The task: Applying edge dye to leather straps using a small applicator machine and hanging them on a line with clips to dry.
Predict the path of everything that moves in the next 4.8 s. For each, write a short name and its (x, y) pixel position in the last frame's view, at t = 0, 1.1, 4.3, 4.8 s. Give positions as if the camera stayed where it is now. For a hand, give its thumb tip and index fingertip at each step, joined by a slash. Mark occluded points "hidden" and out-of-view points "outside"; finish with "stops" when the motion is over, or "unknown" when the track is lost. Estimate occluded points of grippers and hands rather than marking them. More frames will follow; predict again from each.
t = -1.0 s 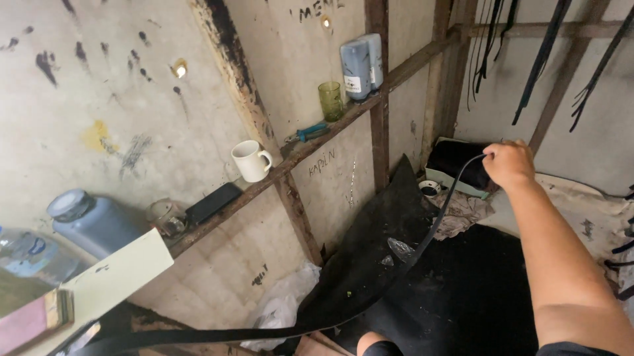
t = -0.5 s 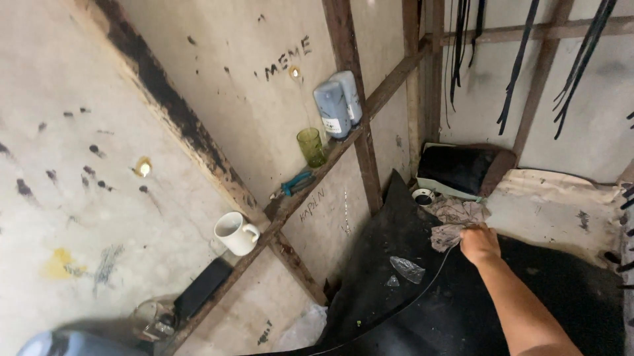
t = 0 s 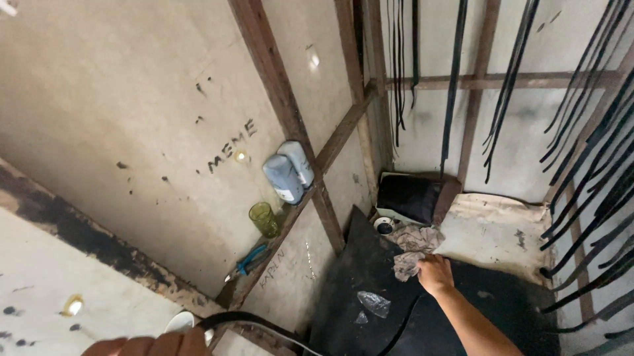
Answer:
long black leather strap: (292, 339) (436, 315) (385, 37) (379, 22)
right hand: (419, 268)/(417, 265) (376, 244)/(380, 244) outside outside

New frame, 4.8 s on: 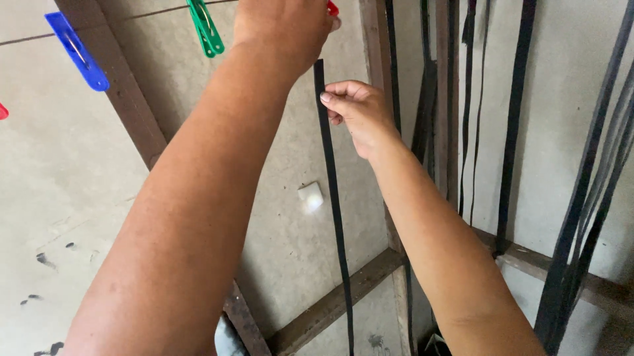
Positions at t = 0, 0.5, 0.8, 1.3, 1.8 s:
long black leather strap: (337, 218) (337, 198) (342, 187) (344, 180) (342, 181)
right hand: (322, 97)/(322, 91) (317, 74)/(317, 67) (318, 62)/(317, 55) (320, 54)/(319, 47) (320, 53)/(319, 45)

